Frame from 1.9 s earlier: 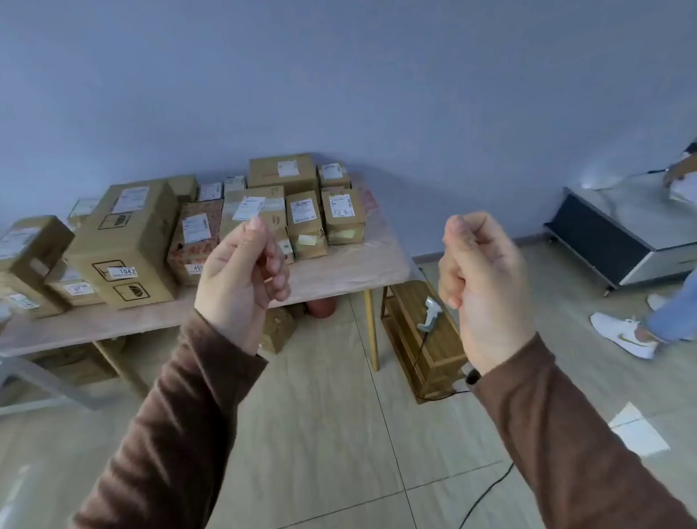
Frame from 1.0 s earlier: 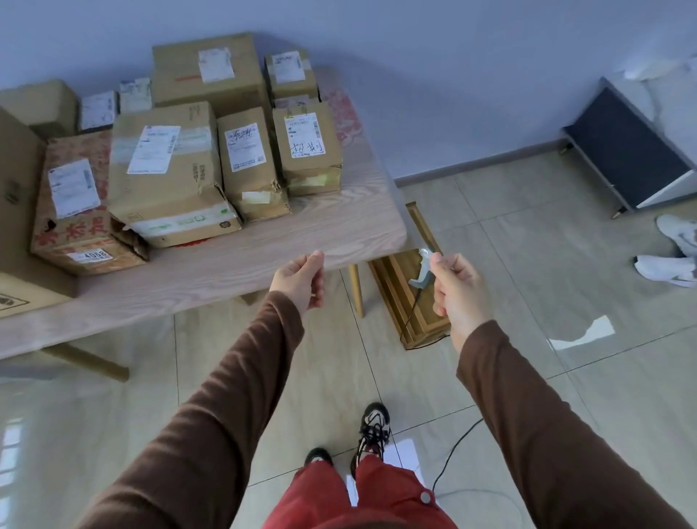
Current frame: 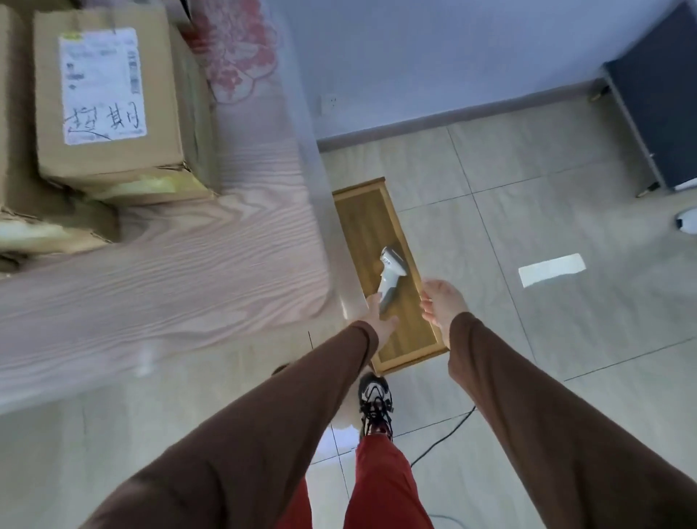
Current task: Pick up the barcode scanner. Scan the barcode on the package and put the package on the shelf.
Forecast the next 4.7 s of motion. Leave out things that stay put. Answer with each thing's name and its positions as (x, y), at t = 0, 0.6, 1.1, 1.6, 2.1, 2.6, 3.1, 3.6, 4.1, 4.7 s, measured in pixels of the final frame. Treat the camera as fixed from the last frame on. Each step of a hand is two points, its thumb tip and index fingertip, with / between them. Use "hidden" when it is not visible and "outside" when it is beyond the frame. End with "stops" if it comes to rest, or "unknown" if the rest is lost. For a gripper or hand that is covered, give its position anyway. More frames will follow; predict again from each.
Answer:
gray corded barcode scanner: (390, 275) (390, 270) (414, 283) (418, 296) (216, 94) (216, 112) outside hidden hidden hidden
small cardboard box with handwritten label: (122, 104) (122, 104) (122, 104) (122, 104) (122, 104) (128, 111) outside hidden hidden hidden
left hand: (399, 315)/(381, 292) (389, 298)/(377, 268) (416, 322)/(401, 279) (423, 370)/(391, 265) (56, 154)/(25, 109) (87, 143)/(53, 135) outside unknown
right hand: (422, 283)/(418, 285) (392, 283)/(393, 280) (416, 294)/(408, 289) (397, 306)/(382, 300) (140, 100)/(165, 107) (167, 122)/(190, 120) outside unknown

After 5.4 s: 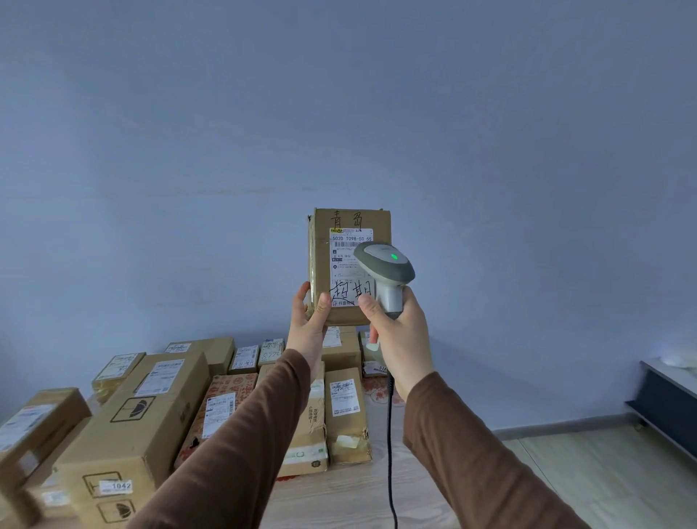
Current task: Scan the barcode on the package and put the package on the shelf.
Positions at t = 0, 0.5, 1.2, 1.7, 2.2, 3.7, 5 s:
gray corded barcode scanner: (388, 284) (366, 291) outside hidden hidden hidden hidden
small cardboard box with handwritten label: (350, 266) (285, 267) hidden hidden hidden hidden hidden
left hand: (335, 291)/(316, 281) (256, 295)/(255, 291) unknown
right hand: (365, 291)/(373, 290) (339, 298)/(351, 285) outside unknown

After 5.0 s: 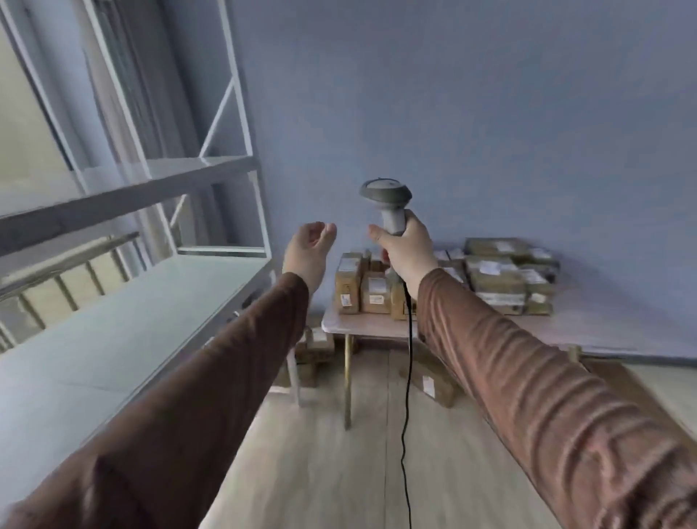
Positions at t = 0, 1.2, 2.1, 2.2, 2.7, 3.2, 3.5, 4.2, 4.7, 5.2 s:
gray corded barcode scanner: (391, 213) (608, 238) (573, 271) (569, 274) (575, 284) (602, 268) (622, 231) (667, 170) (666, 161) (666, 156)
narrow cardboard box with scribbled label: (536, 290) (536, 290) (536, 290) (536, 290) (538, 289) (561, 263) (574, 221) (608, 161) stops
left hand: (332, 226)/(326, 231) (549, 248)/(545, 254) (547, 272)/(533, 277) (545, 274)/(528, 279) (544, 289)/(529, 296) (571, 268)/(554, 269) (588, 232)/(575, 238) (622, 180)/(587, 180) (626, 175)/(591, 172) (622, 178)/(592, 172)
right hand: (368, 223)/(381, 223) (594, 244)/(601, 246) (563, 273)/(568, 276) (560, 276)/(564, 279) (566, 287)/(569, 289) (591, 270)/(591, 271) (607, 235)/(609, 231) (651, 173)/(653, 173) (656, 158)/(655, 161) (657, 153)/(655, 154)

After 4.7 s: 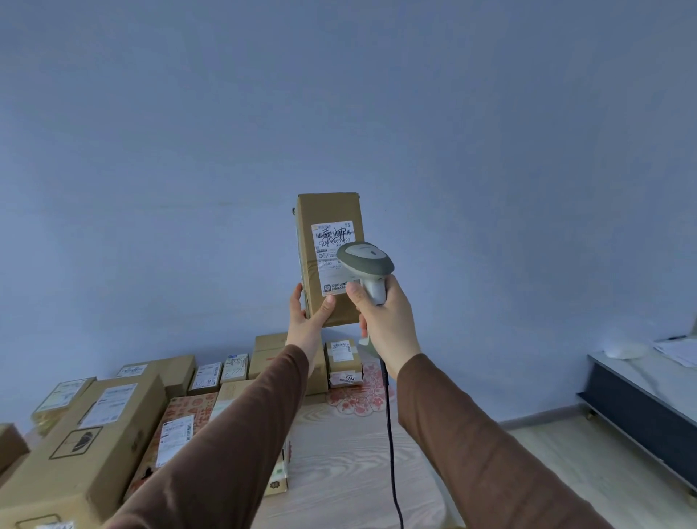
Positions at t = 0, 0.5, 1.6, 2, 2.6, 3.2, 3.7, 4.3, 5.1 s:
gray corded barcode scanner: (370, 281) (369, 273) (305, 304) (60, 363) hidden hidden hidden hidden hidden
narrow cardboard box with scribbled label: (331, 259) (335, 257) (234, 267) outside hidden hidden hidden hidden hidden
left hand: (337, 296)/(307, 281) (339, 296)/(309, 281) (231, 303)/(207, 298) outside unknown
right hand: (352, 280)/(361, 279) (350, 271)/(360, 267) (277, 304)/(288, 298) outside/(27, 358) unknown

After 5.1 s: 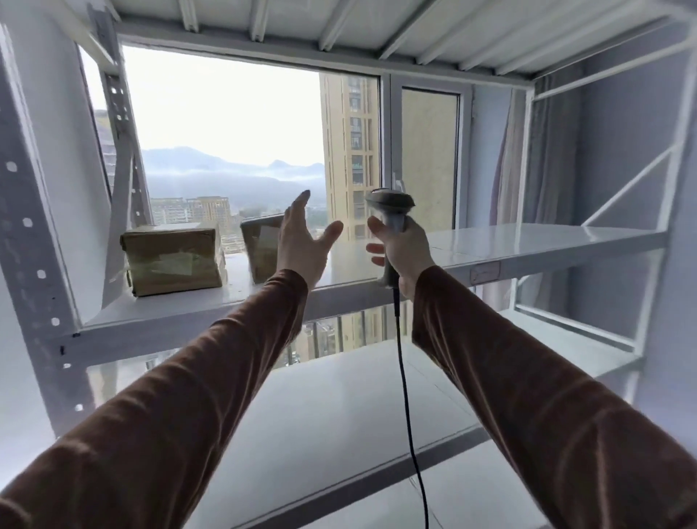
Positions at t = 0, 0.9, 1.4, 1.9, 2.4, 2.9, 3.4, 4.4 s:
gray corded barcode scanner: (392, 224) outside hidden hidden hidden hidden hidden hidden
left hand: (338, 223)/(307, 193) outside outside outside outside outside unknown
right hand: (371, 218)/(378, 220) outside unknown

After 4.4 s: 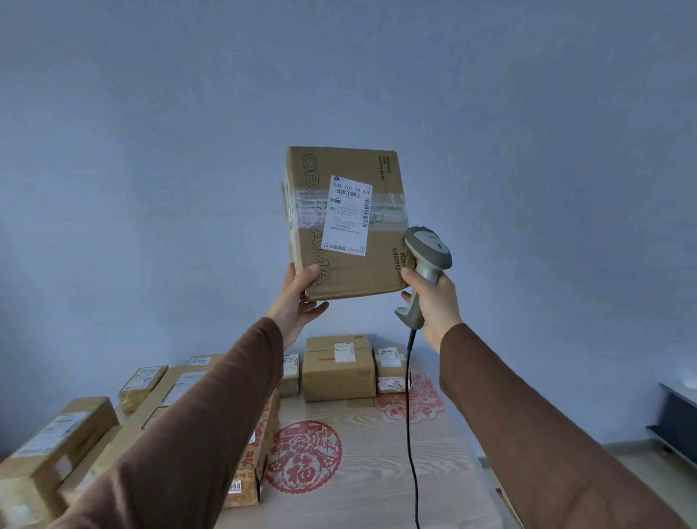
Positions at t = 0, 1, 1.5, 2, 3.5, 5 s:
gray corded barcode scanner: (426, 268) (377, 226) (380, 223) (386, 225) hidden hidden
wide cardboard box with white-green tape: (347, 222) (330, 216) (334, 217) (333, 216) hidden hidden
left hand: (321, 269)/(317, 260) (324, 268)/(306, 251) (326, 269)/(309, 250) (328, 265)/(312, 249) unknown
right hand: (403, 271)/(409, 265) (359, 214)/(362, 227) (362, 208)/(365, 220) (368, 213)/(370, 223) unknown

